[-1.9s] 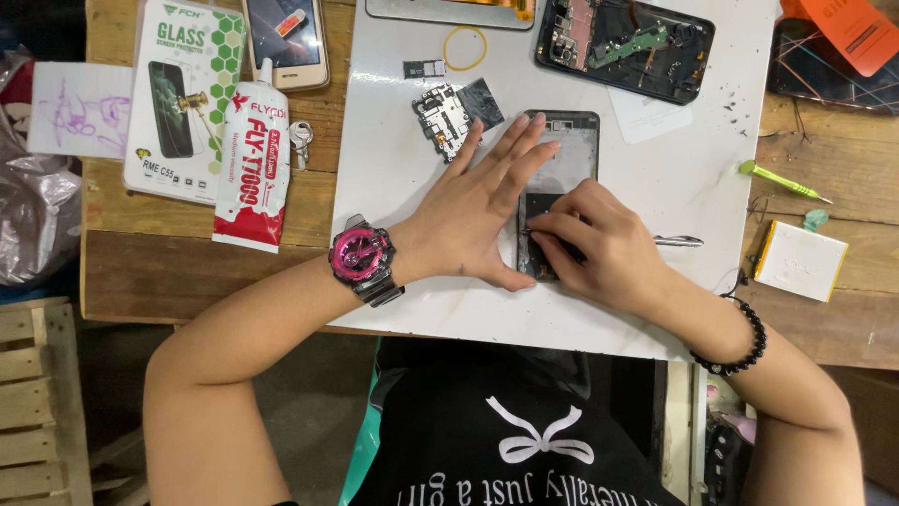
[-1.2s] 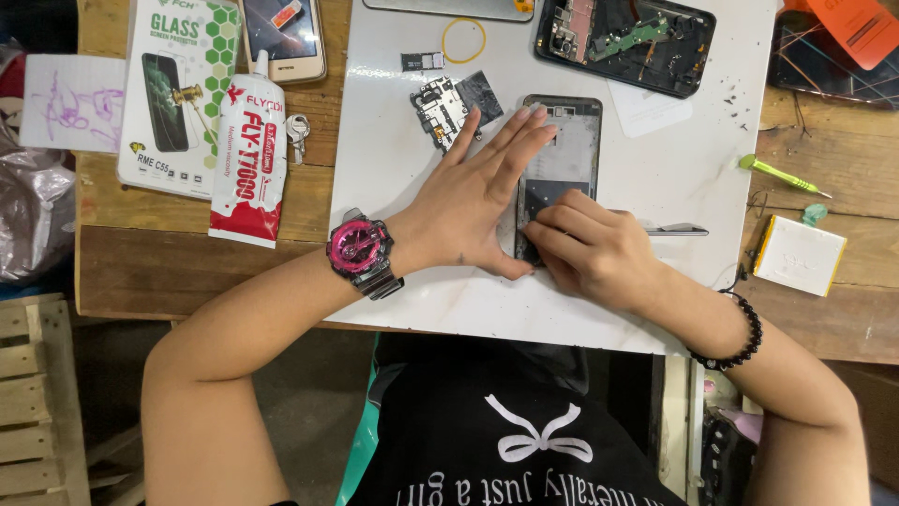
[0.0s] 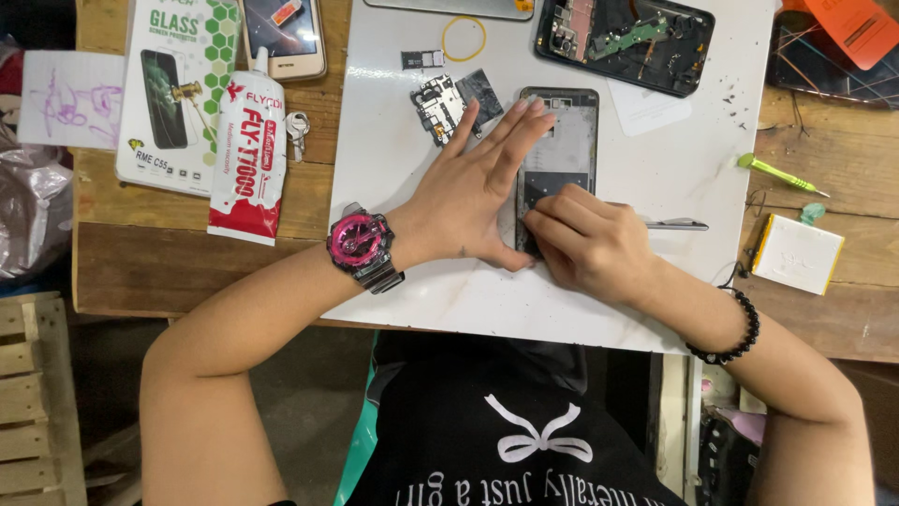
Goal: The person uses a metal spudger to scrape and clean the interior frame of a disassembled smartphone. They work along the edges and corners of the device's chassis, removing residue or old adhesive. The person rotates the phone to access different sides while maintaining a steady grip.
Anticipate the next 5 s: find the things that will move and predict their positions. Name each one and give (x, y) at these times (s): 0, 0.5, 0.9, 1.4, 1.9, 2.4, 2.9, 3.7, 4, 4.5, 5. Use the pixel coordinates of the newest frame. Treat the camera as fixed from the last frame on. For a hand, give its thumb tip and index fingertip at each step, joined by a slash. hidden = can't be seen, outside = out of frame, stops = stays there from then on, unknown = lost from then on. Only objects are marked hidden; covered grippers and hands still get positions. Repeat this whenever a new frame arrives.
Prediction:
gray and black phone chassis frame: (556, 173) (560, 171) (559, 171) (558, 171) (557, 169) (558, 171) (565, 151) (588, 147) (588, 148) (591, 161) (571, 170)
metal spudger: (660, 225) (664, 220) (667, 222) (664, 227) (661, 229) (661, 232) (626, 192) (670, 196) (671, 191) (666, 163) (694, 174)
left hand: (527, 268)/(542, 115) (530, 265)/(549, 114) (535, 265)/(549, 114) (523, 264)/(543, 110) (522, 260)/(543, 109) (522, 265)/(545, 111) (535, 240)/(561, 135) (520, 224)/(560, 119) (513, 223)/(558, 121) (535, 233)/(574, 187) (556, 266)/(525, 251)
right hand: (541, 231)/(529, 218) (545, 227)/(533, 216) (545, 219)/(539, 209) (546, 250)/(532, 230) (546, 250)/(534, 236) (544, 256)/(534, 241) (566, 186)/(563, 174) (544, 220)/(538, 206) (551, 219)/(545, 208) (624, 145)/(626, 135) (578, 150)/(606, 126)

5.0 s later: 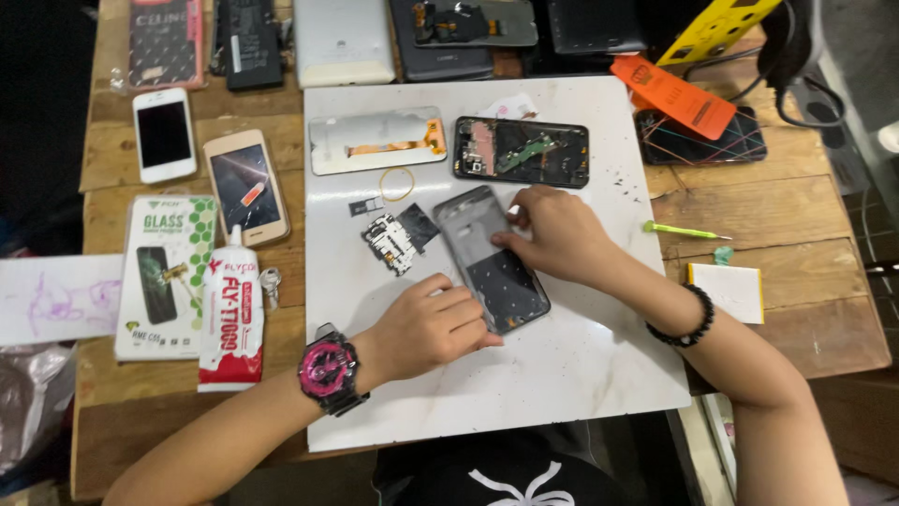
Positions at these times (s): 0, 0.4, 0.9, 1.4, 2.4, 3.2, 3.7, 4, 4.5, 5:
gray and black phone chassis frame: (492, 259) (512, 263) (504, 256) (505, 290) (524, 283) (517, 281) (516, 279) (516, 275) (515, 262) (512, 257)
metal spudger: (593, 245) (614, 247) (598, 250) (604, 208) (590, 212) (622, 242) (607, 229) (608, 234) (603, 249) (604, 258)
left hand: (494, 345)/(464, 337) (468, 303)/(485, 280) (454, 298)/(425, 212) (483, 347)/(494, 237) (507, 377)/(514, 274) (496, 346)/(485, 210) (496, 343)/(481, 207) (497, 340)/(480, 204) (499, 329)/(472, 197) (498, 345)/(484, 215)
right hand: (497, 240)/(516, 216) (523, 225)/(523, 215) (510, 288)/(486, 263) (540, 266)/(490, 262) (572, 201)/(572, 193) (511, 242)/(506, 231) (511, 261)/(504, 250) (508, 257)/(501, 246) (509, 285)/(500, 274) (509, 280)/(496, 268)

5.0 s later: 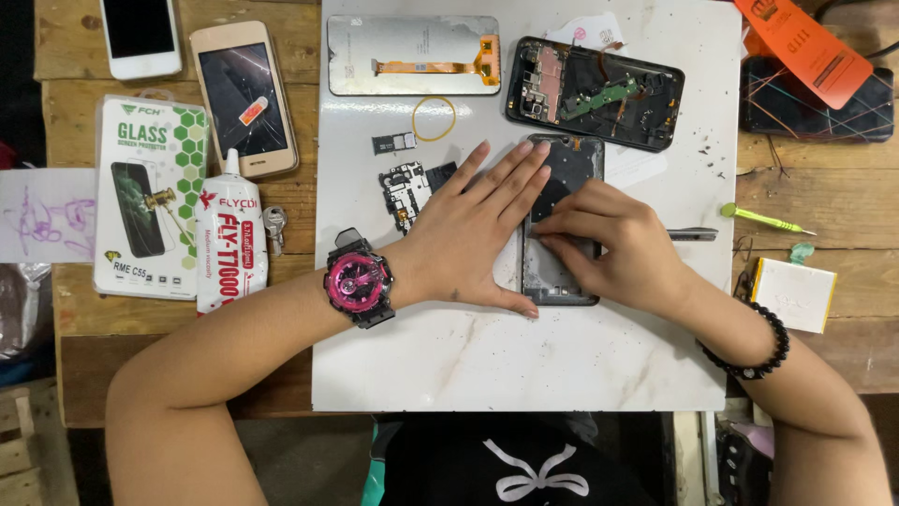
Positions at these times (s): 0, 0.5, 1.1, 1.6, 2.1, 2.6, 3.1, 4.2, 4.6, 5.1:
metal spudger: (676, 233) (674, 244) (669, 245) (671, 266) (663, 257) (662, 255) (665, 257) (664, 248) (661, 234) (652, 224)
right hand: (555, 245)/(543, 231) (556, 243)/(539, 227) (560, 275)/(542, 267) (554, 260)/(539, 248) (551, 285)/(534, 274) (548, 286)/(536, 275) (550, 275)/(536, 267) (554, 271)/(537, 260) (556, 269)/(541, 263) (554, 276)/(544, 274)

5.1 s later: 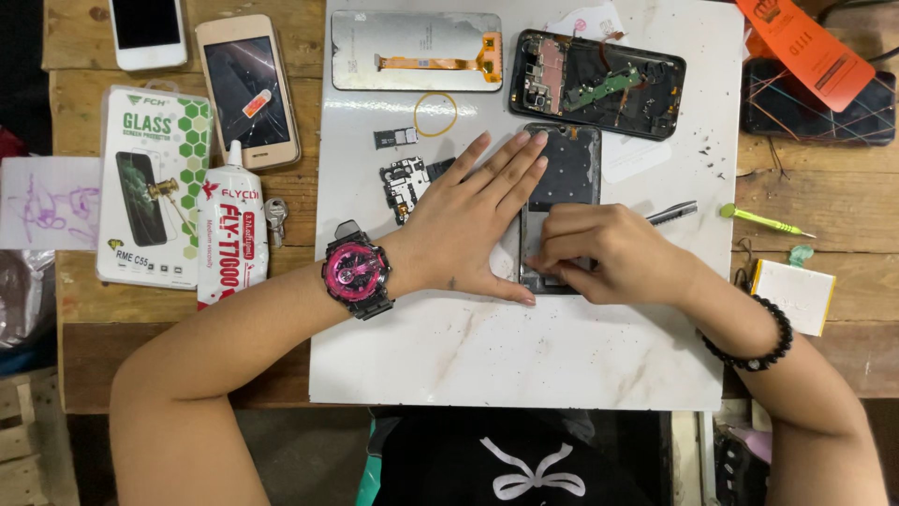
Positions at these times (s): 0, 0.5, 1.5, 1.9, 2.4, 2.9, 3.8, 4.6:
gray and black phone chassis frame: (560, 207) (561, 208) (559, 208) (565, 217) (570, 214) (565, 234) (527, 233) (527, 244)
metal spudger: (655, 219) (655, 215) (653, 201) (650, 170) (648, 135) (646, 178) (670, 137) (675, 185)
left hand: (532, 306)/(534, 156) (533, 304)/(537, 157) (531, 305)/(534, 159) (532, 304)/(537, 161) (521, 294)/(537, 244) (539, 309)/(529, 200) (537, 251)/(548, 107) (537, 222)/(535, 122)
right hand: (556, 271)/(546, 269) (561, 274)/(552, 271) (566, 269)/(551, 272) (620, 157)/(626, 126) (605, 164)/(617, 151) (617, 184)/(639, 168) (610, 152)/(649, 88) (560, 178)/(548, 165)

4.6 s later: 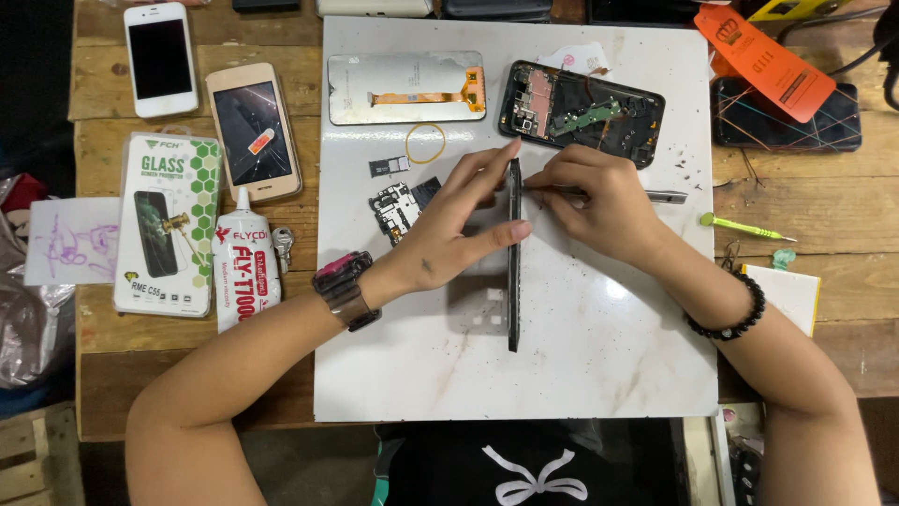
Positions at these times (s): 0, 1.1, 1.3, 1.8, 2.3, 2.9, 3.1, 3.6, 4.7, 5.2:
metal spudger: (652, 195) (650, 200) (646, 199) (649, 210) stops
left hand: (521, 233)/(516, 143) (510, 368)/(540, 180) (499, 372)/(531, 182) (501, 363)/(530, 183) (499, 363)/(527, 181) (499, 365)/(529, 184) stops
right hand: (545, 194)/(532, 183) (551, 197)/(545, 185) (542, 201)/(540, 191) (541, 203)/(541, 192) (541, 201)/(539, 191) (547, 214)/(540, 203) (544, 211)/(546, 202) (546, 216)/(543, 206) (545, 214)/(548, 205) (543, 206)/(543, 197)

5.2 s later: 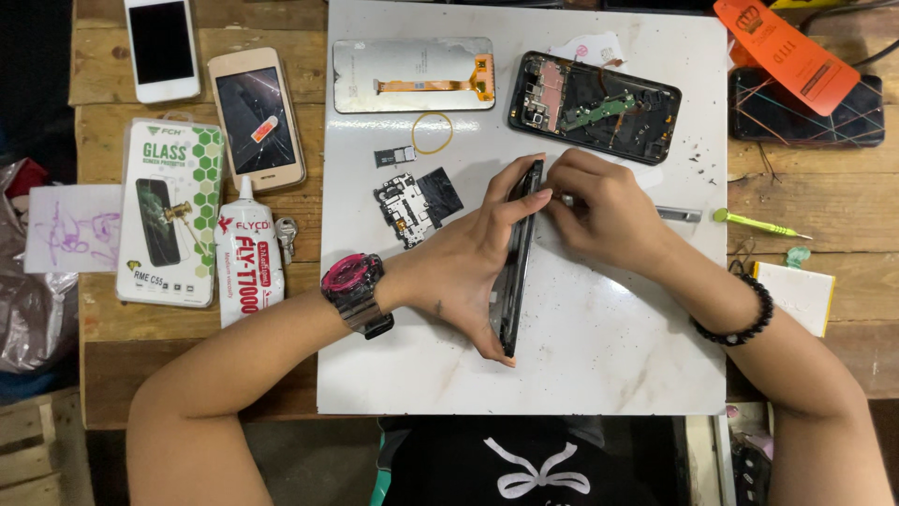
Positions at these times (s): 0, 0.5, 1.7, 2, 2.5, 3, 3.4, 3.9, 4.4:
right hand: (550, 203)/(550, 194) (548, 203)/(548, 192) (546, 203)/(546, 189) (546, 208)/(546, 197) (548, 201)/(550, 192) (554, 232)/(542, 216) (547, 211)/(548, 198) (553, 201)/(547, 189) (551, 206)/(553, 198)

